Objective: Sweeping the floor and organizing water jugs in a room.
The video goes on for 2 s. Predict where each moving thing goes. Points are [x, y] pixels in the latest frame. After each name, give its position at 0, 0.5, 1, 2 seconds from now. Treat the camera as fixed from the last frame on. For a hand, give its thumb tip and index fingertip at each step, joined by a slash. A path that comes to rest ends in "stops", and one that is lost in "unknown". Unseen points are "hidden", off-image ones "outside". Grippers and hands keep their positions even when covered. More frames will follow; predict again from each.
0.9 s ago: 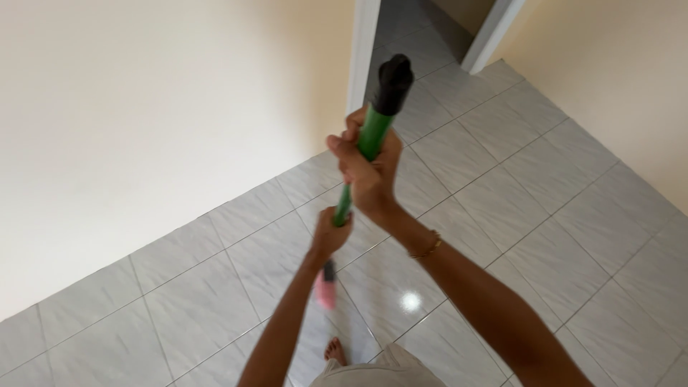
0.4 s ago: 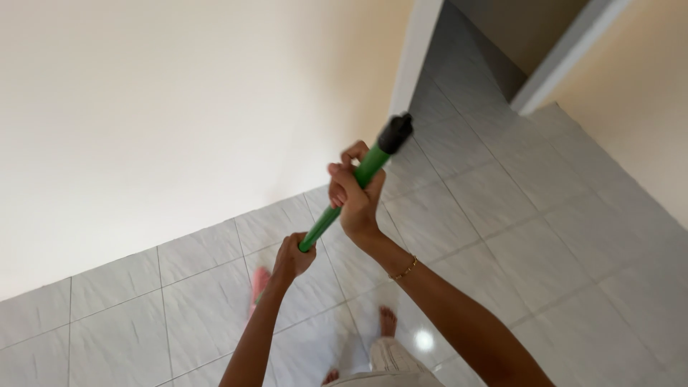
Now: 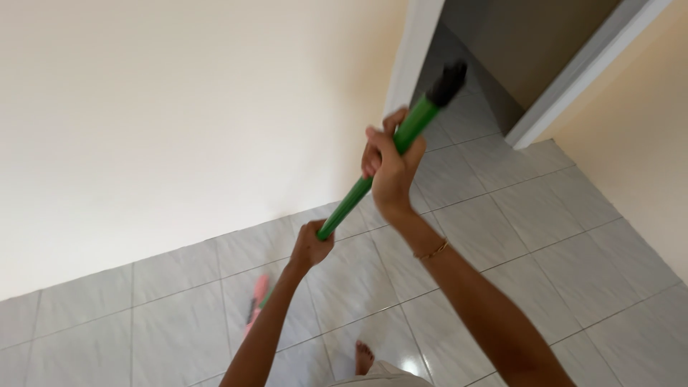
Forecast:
green-handled broom with pink bristles: [340, 213] [363, 151] [353, 161] [355, 60]
left hand: [329, 232]/[327, 235] [396, 189]/[389, 193] [345, 191]/[349, 185] [367, 121]/[364, 123]
right hand: [369, 129]/[390, 141] [359, 135]/[356, 115] [360, 90]/[378, 97] [324, 15]/[332, 17]

